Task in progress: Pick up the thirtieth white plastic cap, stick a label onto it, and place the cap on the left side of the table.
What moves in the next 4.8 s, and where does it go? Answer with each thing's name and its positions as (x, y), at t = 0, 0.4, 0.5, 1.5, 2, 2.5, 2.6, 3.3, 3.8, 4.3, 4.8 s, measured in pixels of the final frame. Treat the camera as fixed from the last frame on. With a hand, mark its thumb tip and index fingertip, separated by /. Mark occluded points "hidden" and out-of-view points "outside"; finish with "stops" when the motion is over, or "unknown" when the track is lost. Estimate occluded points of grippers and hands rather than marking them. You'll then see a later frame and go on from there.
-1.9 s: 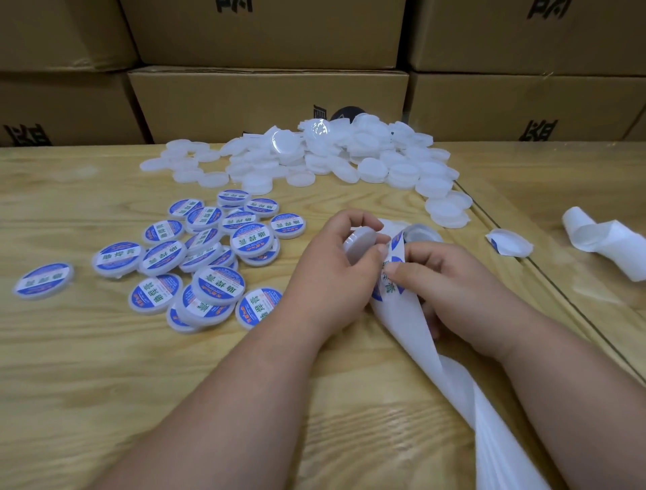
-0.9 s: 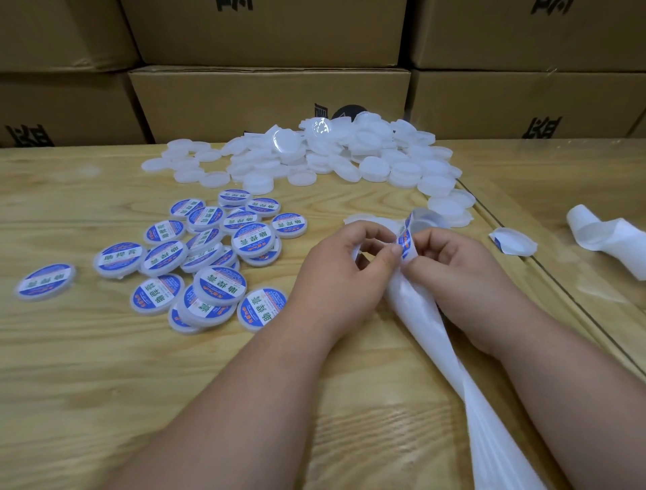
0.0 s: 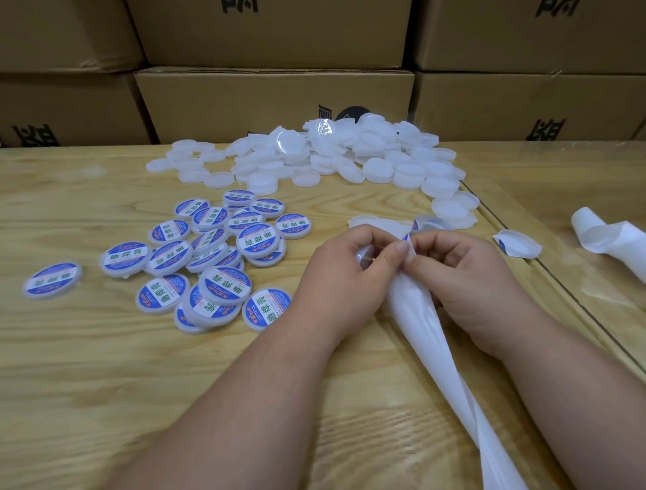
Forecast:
white plastic cap: (363, 255) (363, 253) (362, 254) (336, 239) (351, 246) (339, 249) (337, 246) (362, 247) (365, 247) (365, 246) (348, 235)
round blue label: (408, 240) (405, 237) (402, 236) (371, 233) (391, 247) (404, 219) (402, 217) (369, 246) (368, 246) (368, 246) (349, 234)
left hand: (403, 242)/(404, 251) (403, 240)/(407, 248) (397, 236)/(404, 249) (351, 225)/(370, 214) (371, 235)/(392, 229) (322, 224)/(335, 205) (319, 227)/(331, 212) (355, 231)/(372, 216) (358, 237)/(372, 217) (359, 245)/(375, 218) (361, 242)/(353, 207)
right hand: (397, 251)/(390, 254) (400, 252)/(389, 249) (398, 255)/(387, 250) (404, 248)/(408, 242) (406, 247)/(400, 228) (416, 231)/(417, 232) (413, 231)/(417, 234) (386, 248)/(399, 264) (383, 249)/(389, 260) (384, 246)/(392, 260) (387, 252)/(365, 243)

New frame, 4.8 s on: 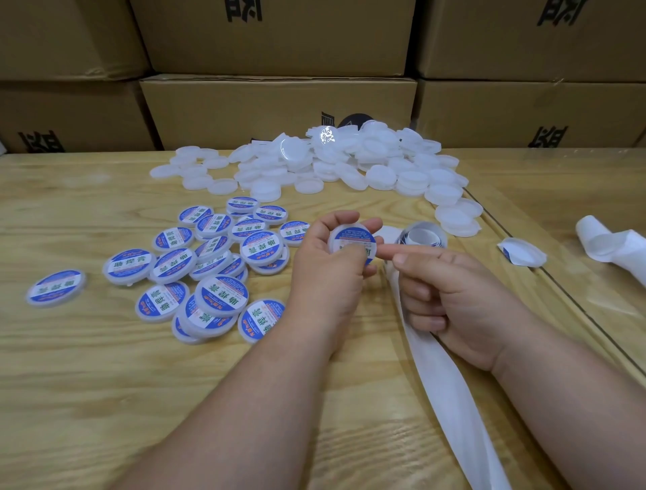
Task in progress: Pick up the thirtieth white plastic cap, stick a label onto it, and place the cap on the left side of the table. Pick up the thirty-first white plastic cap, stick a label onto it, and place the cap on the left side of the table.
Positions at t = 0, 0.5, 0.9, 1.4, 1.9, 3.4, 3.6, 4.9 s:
white plastic cap: (352, 243) (333, 238) (318, 238) (292, 232) (291, 282) stops
white plastic cap: hidden hidden (367, 231) (367, 231) (367, 231) (381, 256) (365, 242) (382, 258)
label roll with trailing backing strip: (423, 238) (423, 238) (423, 238) (423, 238) (423, 238) (432, 249) (417, 248) (446, 232)
round blue label: (353, 242) (334, 238) (318, 237) (292, 231) (291, 281) stops
left hand: (366, 251)/(357, 216) (308, 207)/(328, 209) (342, 237)/(308, 207) (279, 223)/(237, 208) (375, 259)/(390, 216) (388, 262)/(386, 222) (372, 241)/(371, 221) (415, 254)/(417, 249)
right hand: (392, 261)/(369, 252) (399, 267)/(378, 250) (400, 264)/(382, 251) (401, 263)/(383, 251) (454, 235)/(449, 231) (416, 251)/(448, 284) (404, 258)/(440, 280) (416, 263)/(410, 270)

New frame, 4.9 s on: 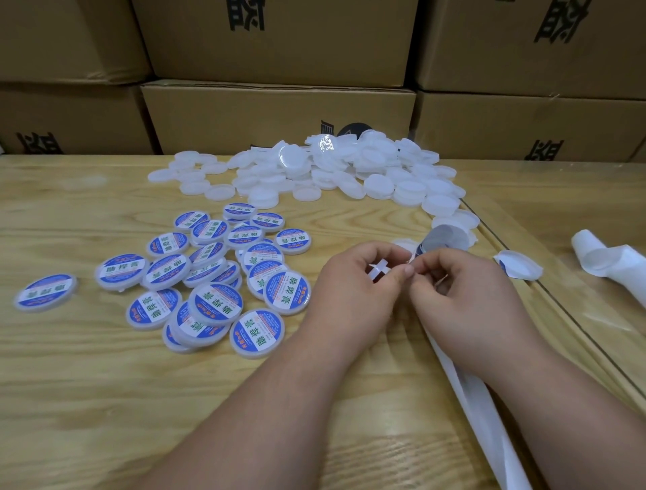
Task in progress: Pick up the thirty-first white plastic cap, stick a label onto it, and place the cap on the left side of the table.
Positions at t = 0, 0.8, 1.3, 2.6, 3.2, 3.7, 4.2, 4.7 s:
white plastic cap: (376, 270) (345, 255) (354, 268) (367, 264) (369, 264) (360, 260) (341, 244) (296, 233)
label roll with trailing backing strip: (441, 245) (423, 251) (416, 249) stops
round blue label: hidden (389, 253) (401, 242) (372, 261) (373, 263) (361, 259) (341, 243) (296, 232)
left hand: (410, 265)/(413, 261) (362, 259)/(388, 245) (348, 249)/(367, 223) (361, 245)/(378, 232) (363, 235)/(375, 232) (363, 240)/(364, 222) (371, 235)/(346, 214) (295, 227)/(279, 210)
right hand: (411, 275)/(405, 282) (424, 270)/(419, 254) (420, 256)/(421, 259) (404, 259)/(394, 277) (405, 262)/(388, 279) (421, 251)/(378, 272) (459, 230)/(434, 234) (415, 252)/(410, 279)

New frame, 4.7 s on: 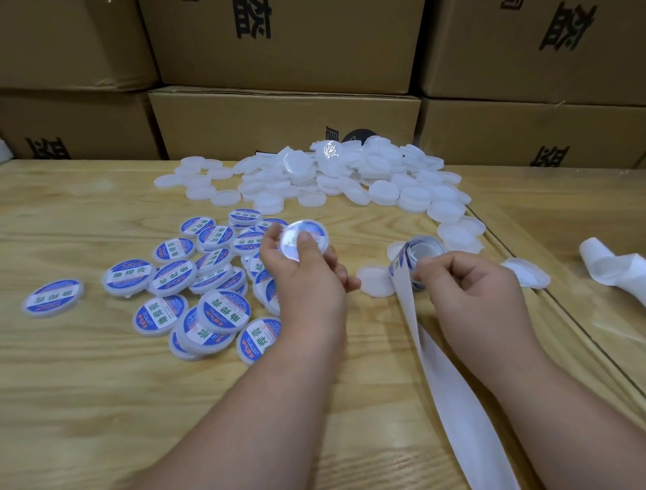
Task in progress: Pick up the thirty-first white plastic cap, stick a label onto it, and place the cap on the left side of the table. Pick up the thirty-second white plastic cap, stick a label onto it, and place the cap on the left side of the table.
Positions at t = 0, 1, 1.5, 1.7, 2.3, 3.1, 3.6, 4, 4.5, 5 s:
white plastic cap: (304, 240) (293, 284) stops
white plastic cap: (376, 282) (383, 263) (374, 275) (383, 279) (379, 280) (346, 262) (356, 265) (351, 258) (357, 258) (371, 264)
label roll with trailing backing strip: (422, 260) (428, 259) (427, 260) (430, 253) (435, 253) (427, 257) (417, 254) stops
round blue label: (304, 239) (293, 283) stops
round blue label: hidden (409, 266) (412, 272) (412, 264) (409, 270) (388, 253) (399, 258) (414, 248) (411, 255) (385, 264)
left hand: (301, 234)/(286, 217) (392, 268)/(384, 284) (393, 267)/(403, 262) (413, 272)/(411, 267) (405, 273)/(408, 265) (360, 262)/(379, 246) (372, 266)/(391, 251) (376, 259)/(353, 229) (358, 244)/(362, 220) (373, 263)/(384, 235)
right hand: (422, 261)/(417, 287) (412, 277)/(413, 286) (420, 288)/(394, 272) (414, 282)/(408, 281) (409, 276)/(400, 279) (432, 275)/(428, 259) (411, 271)/(415, 264) (431, 256)/(435, 266) (427, 260)/(446, 279) (402, 271)/(401, 281)

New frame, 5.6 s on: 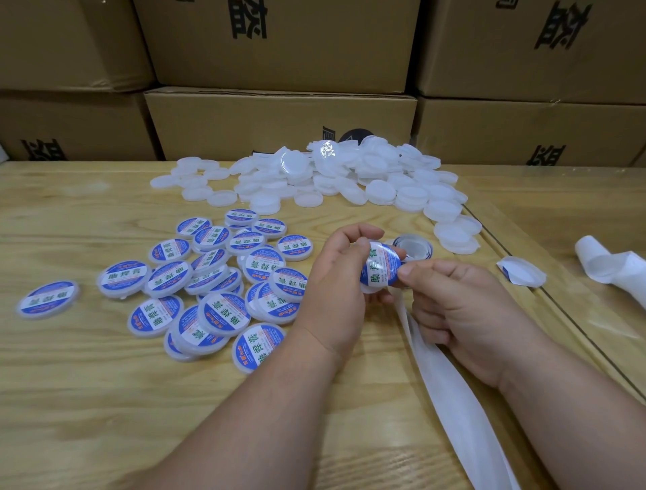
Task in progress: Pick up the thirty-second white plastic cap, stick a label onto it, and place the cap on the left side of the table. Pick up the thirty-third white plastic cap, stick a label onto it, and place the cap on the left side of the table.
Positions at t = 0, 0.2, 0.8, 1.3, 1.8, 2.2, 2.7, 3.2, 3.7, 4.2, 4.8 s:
white plastic cap: (373, 268) (375, 267) (367, 264) (340, 255) (336, 248) (301, 243) (320, 241) stops
white plastic cap: (398, 250) (398, 250) (398, 250) (398, 250) (398, 250) (398, 250) (398, 250) (413, 255) (384, 270) (363, 259) (384, 270)
label roll with trailing backing strip: (413, 252) (413, 252) (413, 252) (413, 252) (412, 259) (427, 268) (446, 248) (449, 248) (415, 265) (410, 260) (422, 255)
round blue label: (381, 266) (381, 266) (369, 264) (341, 254) (336, 247) (300, 242) hidden hidden hidden hidden hidden
left hand: (369, 239)/(382, 237) (364, 238)/(382, 237) (368, 265)/(376, 229) (359, 241)/(350, 229) (332, 223)/(328, 214) (311, 233)/(252, 208) (389, 278)/(406, 242) (409, 259)/(404, 267) (363, 261)/(378, 261) (375, 272)/(377, 255) (394, 276)/(404, 263)
right hand: (396, 271)/(391, 282) (399, 271)/(395, 285) (408, 266)/(388, 283) (442, 250)/(432, 250) (390, 276)/(409, 258) (404, 277)/(428, 300) (434, 259)/(436, 279) (437, 267)/(435, 276) (403, 281)/(411, 292) (396, 280)/(440, 232) (415, 281)/(407, 278)

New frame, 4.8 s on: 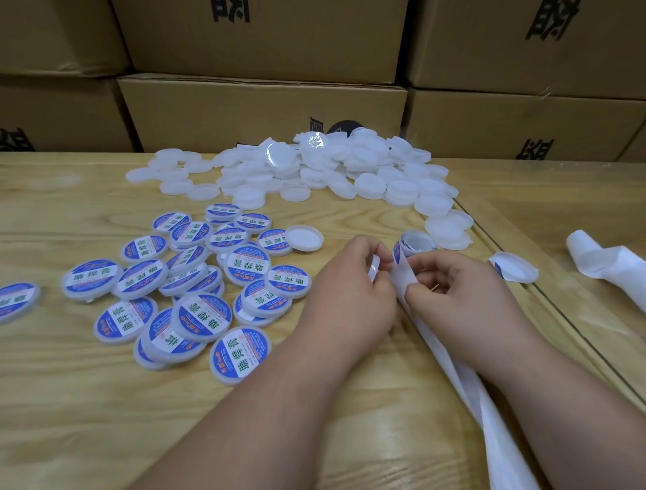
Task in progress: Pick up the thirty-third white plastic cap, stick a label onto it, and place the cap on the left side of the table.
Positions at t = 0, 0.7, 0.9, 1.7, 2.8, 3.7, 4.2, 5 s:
white plastic cap: (373, 268) (374, 266) (372, 265) (335, 247) (346, 257) (348, 255) stops
label roll with trailing backing strip: (414, 252) (425, 246) (426, 246) (419, 251) (417, 243) stops
round blue label: (399, 255) (402, 262) (402, 259) (375, 239) (402, 237) (358, 252) (354, 253) (353, 251)
left hand: (384, 273)/(394, 259) (405, 266)/(402, 257) (396, 262)/(402, 258) (345, 254)/(367, 238) (333, 241)/(346, 221) (342, 234)/(371, 228) (345, 246)/(370, 228) (349, 262)/(369, 225)
right hand: (406, 278)/(398, 276) (400, 279)/(388, 282) (403, 281)/(392, 283) (432, 275)/(421, 277) (424, 244)/(422, 254) (425, 269)/(377, 254) (424, 261)/(364, 264) (431, 252)/(366, 264)

